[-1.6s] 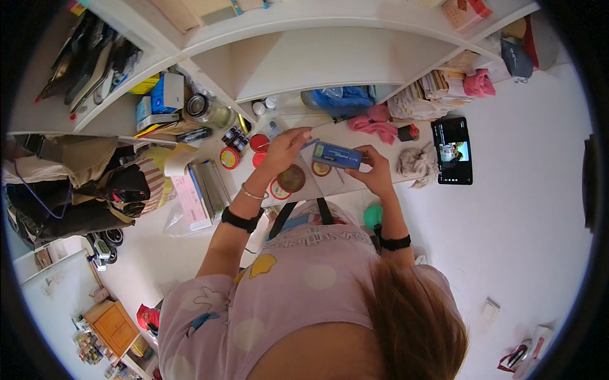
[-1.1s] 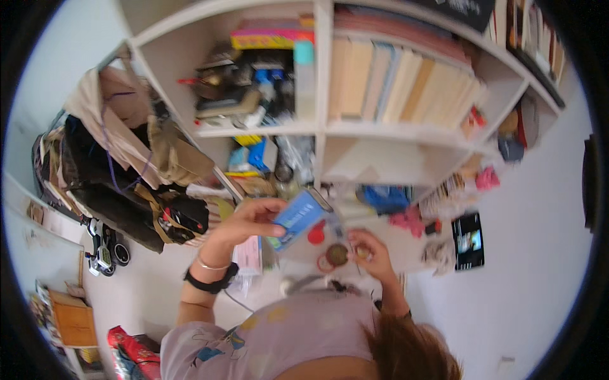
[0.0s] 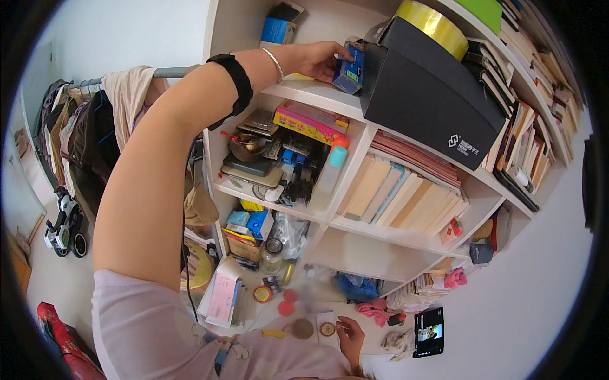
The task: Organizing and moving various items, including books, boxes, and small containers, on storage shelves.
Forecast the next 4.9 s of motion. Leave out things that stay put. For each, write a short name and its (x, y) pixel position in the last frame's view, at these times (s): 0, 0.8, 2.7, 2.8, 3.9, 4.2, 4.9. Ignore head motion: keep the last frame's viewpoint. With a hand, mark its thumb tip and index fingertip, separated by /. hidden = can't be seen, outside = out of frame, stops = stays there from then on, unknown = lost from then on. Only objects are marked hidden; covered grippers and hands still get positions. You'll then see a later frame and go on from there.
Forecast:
left hand: (353, 62)/(351, 70) (349, 67)/(347, 58) (342, 64)/(345, 62) (344, 64)/(346, 63) (346, 55)/(349, 43) (345, 64)/(357, 46) (348, 61)/(351, 38)
right hand: (338, 327)/(341, 320) (340, 319)/(341, 314) (346, 315)/(348, 310) (346, 315)/(348, 310) (335, 316)/(337, 310) (336, 320)/(337, 313) (335, 323)/(337, 317)

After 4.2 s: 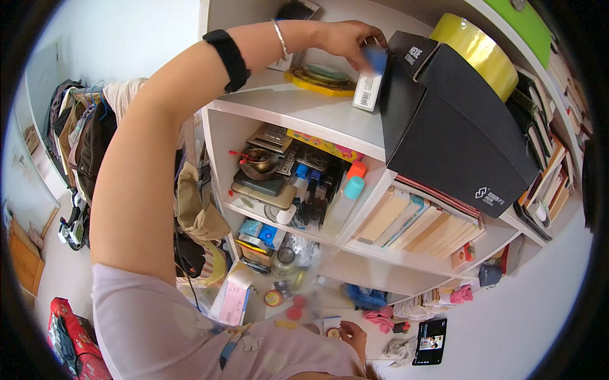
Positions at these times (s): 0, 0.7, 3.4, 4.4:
clear plastic case with pink label: hidden hidden (308, 317) (275, 323)
left hand: (368, 75)/(382, 53) (370, 67)/(375, 40) (193, 227)/(199, 203) (246, 327)/(245, 306)
right hand: (341, 329)/(344, 323) (340, 332)/(343, 325) (325, 316)/(318, 318) (308, 327)/(301, 316)

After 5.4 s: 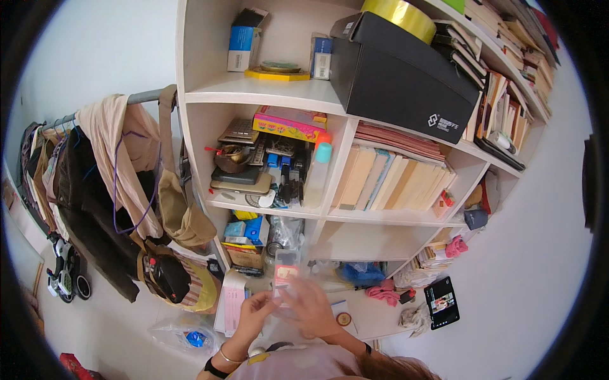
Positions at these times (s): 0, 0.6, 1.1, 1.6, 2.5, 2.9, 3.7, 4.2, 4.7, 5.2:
clear plastic case with pink label: (285, 277) (295, 311) (288, 309) (302, 296) (256, 142) (275, 37) (232, 40) (287, 24) (323, 51) (321, 49)
thin pale stick: hidden hidden hidden hidden (304, 301) (338, 333) (339, 320) (336, 317) hidden hidden
left hand: (277, 304)/(279, 299) (300, 316)/(287, 282) (286, 304)/(273, 270) (292, 303)/(293, 278) (253, 151)/(254, 124) (269, 22)/(264, 19) (228, 52)/(225, 44) (297, 35)/(282, 40) (320, 81)/(309, 65) (315, 81)/(301, 66)
right hand: (286, 315)/(283, 291) (290, 318)/(294, 299) (298, 312)/(302, 293) (310, 298)/(318, 283) (295, 304)/(297, 287) (329, 306)/(330, 301) (339, 304)/(340, 300) (337, 306)/(336, 301) (341, 311)/(341, 307) (343, 313)/(343, 309)

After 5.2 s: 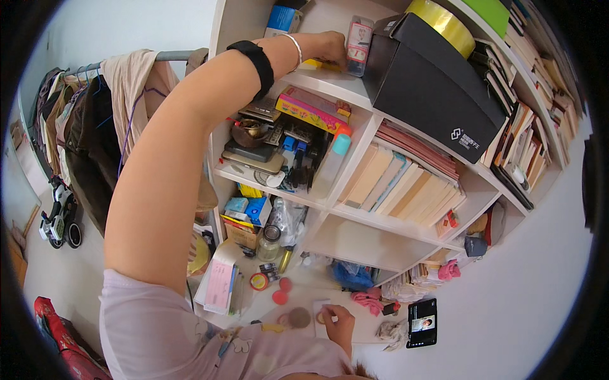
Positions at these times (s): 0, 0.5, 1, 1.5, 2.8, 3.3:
round brown tin: (299, 317) (299, 317) (299, 317) (299, 317) (266, 318) (273, 317)
round red tin with pale label: (285, 323) (285, 323) (285, 323) (285, 323) (276, 320) (302, 309)
left hand: (346, 75)/(335, 58) (281, 113)/(289, 81) (211, 290)/(214, 276) (237, 330)/(238, 320) (261, 324)/(259, 316) (272, 329)/(260, 309)
right hand: (324, 312)/(326, 309) (311, 324)/(313, 320) (288, 330)/(290, 327) (301, 339)/(311, 322) (279, 330)/(275, 310) (306, 320)/(315, 302)

